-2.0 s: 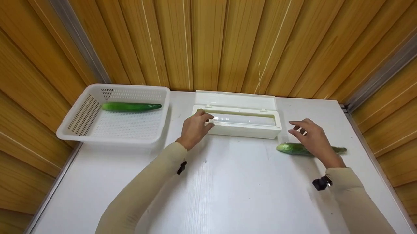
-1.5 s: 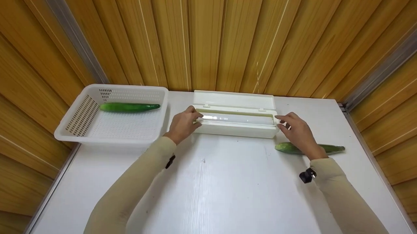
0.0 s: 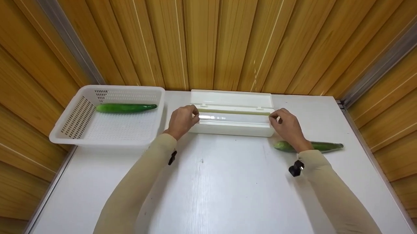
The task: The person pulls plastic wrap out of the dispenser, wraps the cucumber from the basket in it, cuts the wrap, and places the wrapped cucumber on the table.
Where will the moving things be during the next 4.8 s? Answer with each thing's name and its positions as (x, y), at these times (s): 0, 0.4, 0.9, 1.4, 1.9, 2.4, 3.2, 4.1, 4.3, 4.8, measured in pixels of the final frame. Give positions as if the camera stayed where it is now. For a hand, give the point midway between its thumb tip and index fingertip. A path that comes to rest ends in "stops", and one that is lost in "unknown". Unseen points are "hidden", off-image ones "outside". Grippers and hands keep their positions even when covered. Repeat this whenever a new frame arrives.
clear plastic wrap sheet: (233, 120) (233, 119) (234, 119) (235, 116) (235, 113) (235, 110) (237, 106) (237, 101) (237, 100) (240, 97)
left hand: (201, 117) (203, 116) (203, 113) (203, 109) (201, 106) (201, 102) (199, 94) (197, 83) (196, 81) (196, 74)
right hand: (274, 121) (273, 119) (274, 117) (275, 113) (278, 109) (282, 105) (287, 97) (294, 89) (296, 87) (300, 82)

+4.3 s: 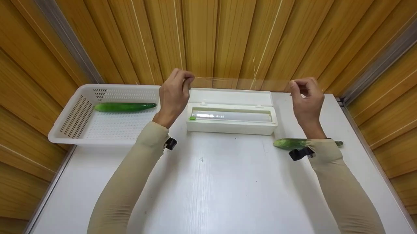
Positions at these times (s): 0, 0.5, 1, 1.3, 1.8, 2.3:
left hand: (196, 79) (195, 72) (194, 68) (194, 67) (193, 66) (193, 82)
right hand: (296, 85) (301, 79) (305, 76) (308, 75) (310, 74) (310, 88)

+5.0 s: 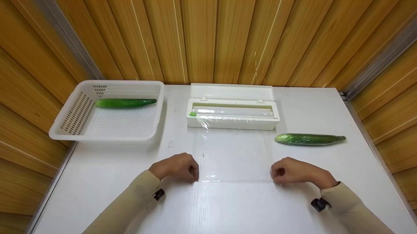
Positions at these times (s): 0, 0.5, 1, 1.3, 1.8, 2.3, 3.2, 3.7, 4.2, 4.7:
left hand: (196, 181) (202, 181) (208, 181) (206, 182) (199, 182) (200, 185) (201, 185) (201, 185) (201, 184) (201, 172)
right hand: (279, 183) (287, 181) (291, 177) (290, 179) (281, 183) (277, 185) (273, 172) (268, 172) stops

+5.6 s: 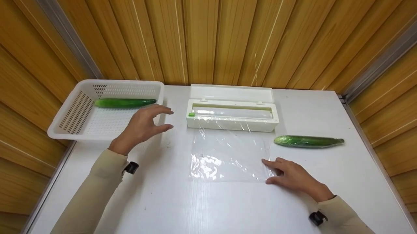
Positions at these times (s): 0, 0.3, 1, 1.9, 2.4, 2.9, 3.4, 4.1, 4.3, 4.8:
left hand: (176, 123) (167, 115) (149, 102) (137, 102) (138, 102) (142, 102) (142, 105) (138, 106) stops

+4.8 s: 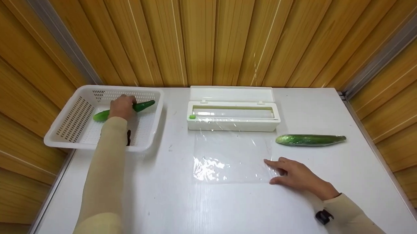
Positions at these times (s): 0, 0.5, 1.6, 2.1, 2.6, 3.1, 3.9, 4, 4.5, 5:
green cucumber: (124, 110) (122, 104) (139, 97) (171, 110) (202, 129) (225, 146) (235, 161) stops
left hand: (138, 110) (139, 105) (157, 98) (189, 111) (219, 131) (242, 150) (252, 165) stops

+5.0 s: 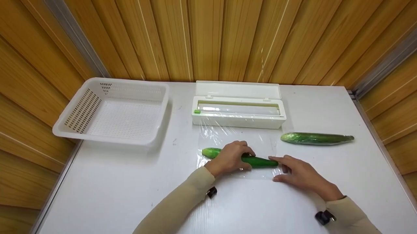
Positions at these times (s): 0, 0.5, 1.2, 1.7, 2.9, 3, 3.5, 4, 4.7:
right hand: (274, 171) (274, 171) (279, 171) (282, 180) (281, 162) (281, 161) (279, 161) (279, 164) (276, 168)

